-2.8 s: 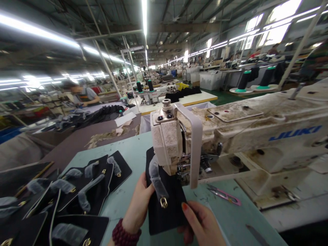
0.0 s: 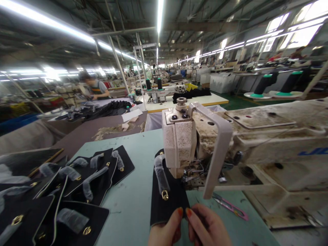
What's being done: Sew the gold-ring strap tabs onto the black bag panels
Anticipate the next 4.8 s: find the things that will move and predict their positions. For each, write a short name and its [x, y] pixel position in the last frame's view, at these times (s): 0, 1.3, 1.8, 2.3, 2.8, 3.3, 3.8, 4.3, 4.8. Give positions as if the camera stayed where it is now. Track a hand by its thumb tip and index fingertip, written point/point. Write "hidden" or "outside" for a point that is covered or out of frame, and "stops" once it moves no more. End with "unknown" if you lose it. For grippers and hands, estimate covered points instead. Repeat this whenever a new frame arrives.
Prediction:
black bag panel with wrapped handle and gold rings: [167, 189] [159, 180] [159, 186] [159, 191] [157, 200] [155, 204] [153, 209] [154, 203] [154, 197]

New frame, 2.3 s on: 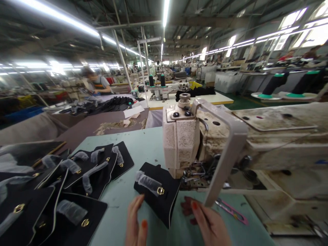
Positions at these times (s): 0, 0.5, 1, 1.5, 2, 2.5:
black bag panel with wrapped handle and gold rings: [157, 190] [154, 199] [153, 203] [150, 208] [151, 201] [152, 195]
right hand: [193, 204]/[185, 206] [178, 188]/[173, 202] [178, 187]/[173, 200] [180, 187]/[175, 199] [181, 188]/[179, 203] [184, 199]/[180, 215]

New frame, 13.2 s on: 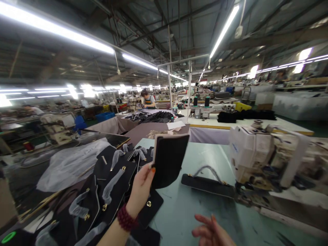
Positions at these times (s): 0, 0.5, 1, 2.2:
black bag panel with wrapped handle and gold rings: [169, 160] [208, 220] [216, 186] [219, 174]

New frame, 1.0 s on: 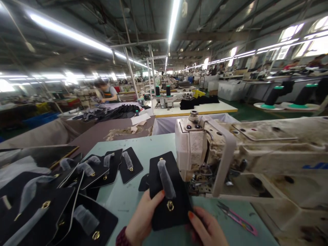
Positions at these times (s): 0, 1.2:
black bag panel with wrapped handle and gold rings: [168, 191] [171, 174]
left hand: [167, 189]/[169, 185] [174, 190]/[176, 185]
right hand: [188, 211]/[187, 225] [189, 192]/[185, 208]

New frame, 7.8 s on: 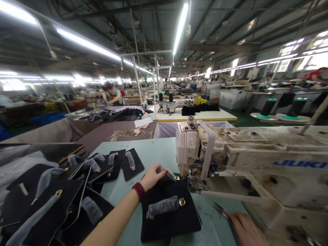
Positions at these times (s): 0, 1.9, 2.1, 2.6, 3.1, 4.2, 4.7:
black bag panel with wrapped handle and gold rings: [169, 211] [169, 211] [166, 204] [159, 207] [160, 199] [157, 193] [156, 193]
pink-handled thread snips: [225, 215] [233, 222] [232, 220] stops
right hand: [243, 229]/[228, 215] [197, 207]/[191, 202] [184, 197]/[182, 208] [187, 198]/[185, 214] [185, 189]/[182, 201] [186, 196]/[183, 214] [187, 198]/[186, 215]

